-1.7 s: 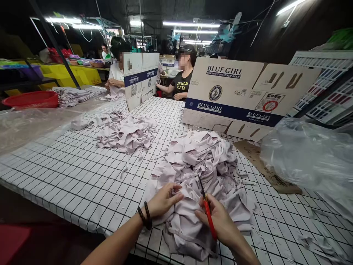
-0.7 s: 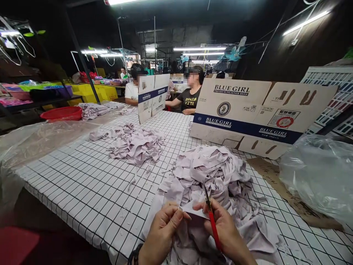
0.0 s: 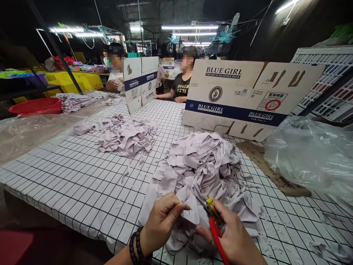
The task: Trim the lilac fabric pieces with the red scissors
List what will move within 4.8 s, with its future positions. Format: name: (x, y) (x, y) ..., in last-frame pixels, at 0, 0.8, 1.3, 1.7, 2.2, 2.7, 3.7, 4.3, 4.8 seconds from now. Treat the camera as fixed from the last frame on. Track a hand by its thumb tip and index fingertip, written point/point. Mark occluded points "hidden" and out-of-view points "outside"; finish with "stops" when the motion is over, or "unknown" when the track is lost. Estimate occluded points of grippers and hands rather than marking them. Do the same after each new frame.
red and yellow scissors: (212, 216) (201, 222) (203, 222) (202, 223) (203, 226) (202, 226) hidden hidden (207, 202)
lilac fabric piece: (188, 219) (186, 225) (186, 226) (185, 227) (185, 229) (184, 229) (169, 203) (144, 130) (143, 132)
left hand: (183, 204)/(190, 212) (183, 209)/(186, 221) (183, 209)/(187, 221) (183, 209)/(186, 221) (183, 212)/(186, 224) (183, 211)/(187, 224) (172, 197)/(176, 203) (146, 125)/(148, 126) (193, 225)/(197, 211)
right hand: (198, 223)/(207, 217) (194, 229)/(206, 228) (196, 230)/(205, 225) (196, 231)/(204, 225) (194, 231)/(210, 233) (194, 228)/(212, 236) unknown

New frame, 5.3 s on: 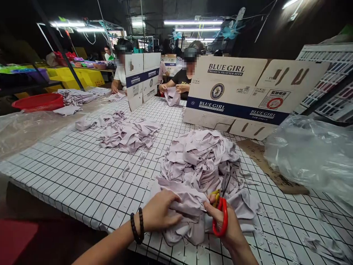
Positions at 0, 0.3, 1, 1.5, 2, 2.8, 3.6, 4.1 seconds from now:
red and yellow scissors: (221, 204) (230, 187) (196, 202) (170, 210) (189, 194) (180, 202) (174, 197) (186, 207)
lilac fabric piece: (186, 202) (187, 196) (155, 190) (150, 187) (152, 188) (159, 195) (159, 191) (158, 191)
left hand: (179, 211)/(180, 203) (182, 200)/(180, 211) (141, 167)/(146, 168) (157, 206)/(158, 200) (163, 203)/(160, 201) (167, 209)/(161, 208) (167, 211)/(161, 207) (177, 186)/(174, 185)
right hand: (205, 200)/(211, 202) (210, 182)/(216, 185) (181, 205)/(189, 202) (170, 218)/(170, 212) (189, 200)/(190, 197) (173, 217)/(175, 214) (164, 203)/(170, 197) (184, 211)/(186, 211)

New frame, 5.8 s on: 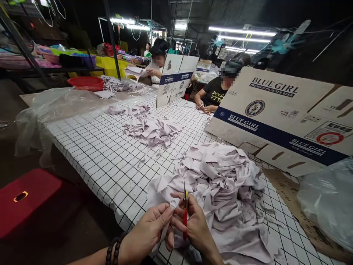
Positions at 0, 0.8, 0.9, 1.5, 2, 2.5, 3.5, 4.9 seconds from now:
red and yellow scissors: (185, 208) (201, 220) (200, 224) (193, 226) (193, 226) (192, 228) (210, 227) (179, 201)
lilac fabric piece: (164, 195) (170, 194) (171, 194) (170, 194) (169, 194) (169, 195) (170, 195) (151, 179)
left hand: (177, 208)/(182, 218) (177, 203)/(181, 215) (177, 204)/(181, 216) (178, 211)/(178, 225) (178, 211)/(179, 225) (178, 211)/(180, 223) (174, 204)/(173, 217) (152, 201)/(153, 201)
right hand: (171, 210)/(176, 198) (184, 218)/(191, 220) (186, 226)/(195, 226) (188, 229)/(199, 234) (186, 226)/(200, 236) (186, 227)/(200, 239) (192, 220)/(206, 230) (173, 205)/(176, 202)

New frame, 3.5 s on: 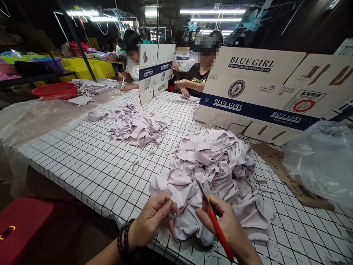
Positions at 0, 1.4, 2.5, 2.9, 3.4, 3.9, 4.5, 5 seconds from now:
red and yellow scissors: (212, 213) (180, 195) (190, 200) (190, 204) (194, 212) (193, 213) stops
lilac fabric piece: (168, 193) (148, 180) (152, 185) (154, 184) stops
left hand: (173, 201)/(175, 213) (154, 202)/(154, 201) (173, 203)/(176, 212) (175, 199)/(182, 206) (176, 202)/(179, 214) (176, 203)/(176, 216) (177, 202)/(176, 215) (177, 204)/(179, 216)
right hand: (194, 212)/(208, 217) (175, 200)/(176, 197) (173, 198)/(181, 195) (176, 205)/(183, 202) (186, 227)/(198, 218) (185, 223)/(197, 218) (184, 222)/(197, 218) (184, 223)/(200, 222)

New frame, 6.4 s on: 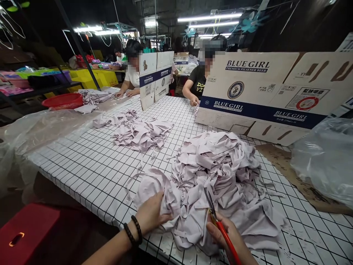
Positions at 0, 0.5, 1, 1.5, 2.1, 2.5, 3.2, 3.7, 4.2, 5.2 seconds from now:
red and yellow scissors: (216, 220) (220, 227) (223, 228) (218, 221) (216, 223) (216, 229) (226, 233) (210, 222) (207, 214) (205, 220)
lilac fabric piece: (157, 192) (144, 134) stops
lilac fabric piece: hidden hidden hidden hidden hidden hidden (197, 214) (189, 227) (188, 223) (187, 224)
left hand: (172, 214)/(167, 204) (150, 129)/(142, 127) (186, 184)/(182, 187) (177, 174)/(172, 175) (173, 181)/(171, 175) (176, 189)/(171, 182) (201, 224)/(200, 239) (196, 215)/(194, 225) (188, 201)/(189, 211) (188, 203)/(188, 214)
right hand: (205, 221)/(212, 230) (209, 228)/(218, 237) (212, 227)/(217, 237) (207, 221)/(212, 230) (204, 227)/(214, 235) (204, 230)/(214, 238) (209, 229)/(213, 236) (192, 217)/(199, 216) (190, 208)/(197, 210) (196, 222)/(207, 226)

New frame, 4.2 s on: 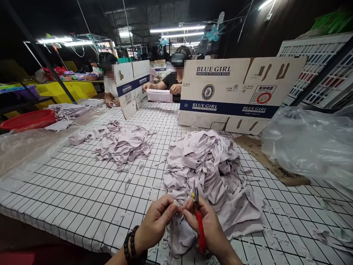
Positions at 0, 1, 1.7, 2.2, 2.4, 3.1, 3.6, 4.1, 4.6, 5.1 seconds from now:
red and yellow scissors: (197, 213) (197, 220) (196, 222) (195, 223) (194, 223) (167, 198) (168, 208) (182, 212) (186, 216) (184, 224)
lilac fabric piece: (180, 228) (179, 229) (178, 231) (177, 231) (177, 230) (137, 202) (120, 196) (149, 183) (152, 196) (154, 197)
left hand: (177, 205)/(180, 215) (178, 208)/(179, 218) (177, 209)/(177, 221) (177, 208)/(178, 221) (177, 208)/(179, 220) (115, 189)/(118, 192) (91, 174)/(95, 181) (178, 134)/(172, 140) (164, 205)/(169, 234) (168, 215)/(173, 222)
right hand: (181, 212)/(188, 212) (189, 225)/(199, 225) (188, 226)/(200, 229) (189, 223)/(202, 231) (187, 225)/(202, 234) (161, 203)/(166, 196) (156, 212)/(160, 214) (163, 216)/(165, 219) (171, 217)/(171, 224) (167, 225)/(171, 232)

